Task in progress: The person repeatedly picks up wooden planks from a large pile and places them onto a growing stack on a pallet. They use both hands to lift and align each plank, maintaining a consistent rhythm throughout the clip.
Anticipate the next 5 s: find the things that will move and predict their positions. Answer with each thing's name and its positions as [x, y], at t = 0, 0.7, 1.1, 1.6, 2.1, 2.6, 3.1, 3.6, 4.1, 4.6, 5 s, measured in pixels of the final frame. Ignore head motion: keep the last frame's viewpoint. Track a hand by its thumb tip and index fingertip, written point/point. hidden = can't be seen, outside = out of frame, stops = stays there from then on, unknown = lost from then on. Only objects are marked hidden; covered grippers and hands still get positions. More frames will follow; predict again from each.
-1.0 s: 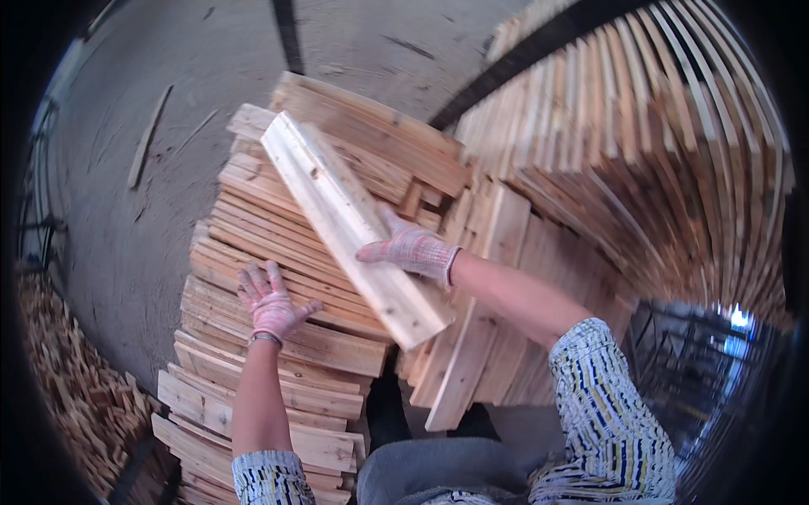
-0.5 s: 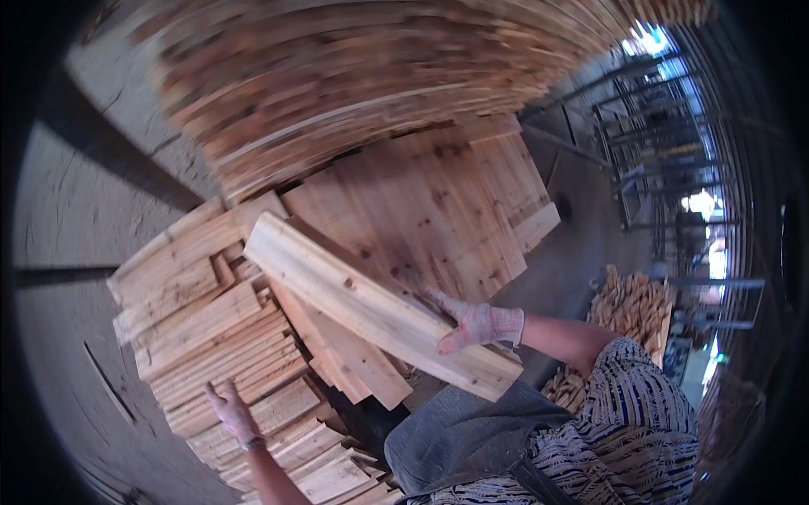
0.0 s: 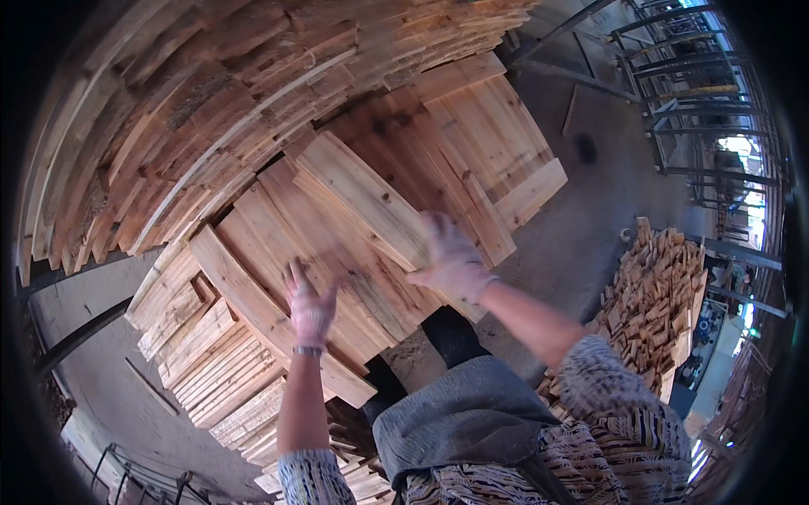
pale knotty wooden plank: [386, 230] [384, 249] [385, 249] [383, 239] [391, 237] [391, 237] [391, 237] [402, 224] [530, 276] [516, 250] [528, 253]
long pinkish wooden plank: [269, 318] [269, 318] [269, 318] [269, 318] [269, 318] [269, 318] [269, 318] [269, 318] [273, 327] [334, 376] [391, 388]
light wooden plank: hidden [485, 135] [507, 129] [498, 136] stops
tan wooden plank: hidden [387, 239] [387, 242] [388, 220] [508, 144] [514, 106] [517, 115] stops
left hand: [335, 277]/[291, 259] [340, 263]/[281, 251] [339, 269]/[284, 250] [343, 256]/[285, 245] [341, 257]/[279, 248] [333, 268]/[271, 257] [345, 256]/[282, 253] [327, 272]/[276, 267] [285, 318]/[248, 331] [338, 374]/[329, 368] [387, 385]/[385, 377]
right hand: [416, 272]/[430, 214] [476, 187]/[492, 152] [502, 165]/[511, 137] [384, 278]/[385, 222] [512, 187]/[520, 151] [517, 137]/[525, 112] [488, 139]/[497, 113] [419, 253]/[422, 208] [531, 262]/[531, 259] [530, 226]/[518, 227] [543, 225]/[533, 228]

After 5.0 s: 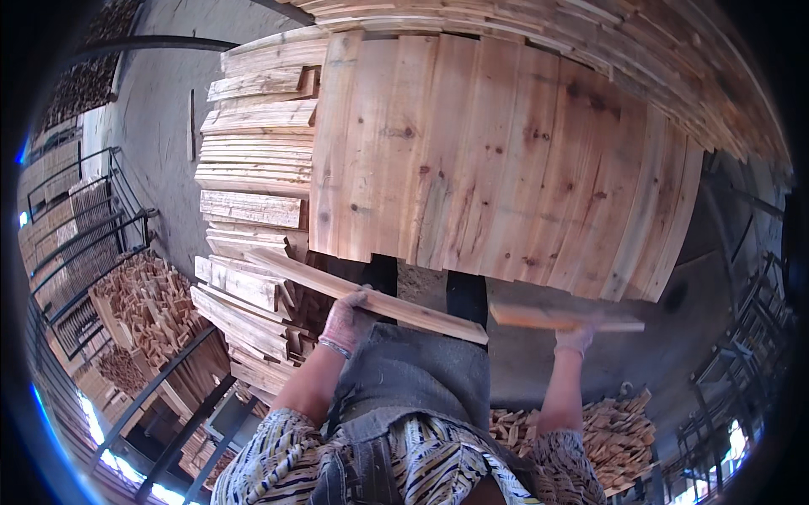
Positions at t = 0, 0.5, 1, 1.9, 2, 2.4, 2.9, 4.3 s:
pale knotty wooden plank: [568, 319] [631, 315] [576, 230] [599, 155] [606, 152] [623, 164] stops
long pinkish wooden plank: [364, 299] [373, 278] [448, 109] [476, 66] [469, 66] [479, 66] [477, 65] hidden
left hand: [364, 293]/[368, 286] [378, 267]/[370, 265] [441, 126]/[458, 75] [436, 92]/[449, 36] [434, 92]/[445, 35] [433, 92]/[447, 35] [431, 90]/[450, 33] [277, 194]/[240, 186]
right hand: [603, 313]/[592, 307] [629, 304]/[648, 304] [578, 267]/[600, 231] [628, 162]/[612, 127] [631, 158]/[614, 123] [649, 170]/[640, 137] [685, 215]/[691, 233] [284, 139]/[280, 95]

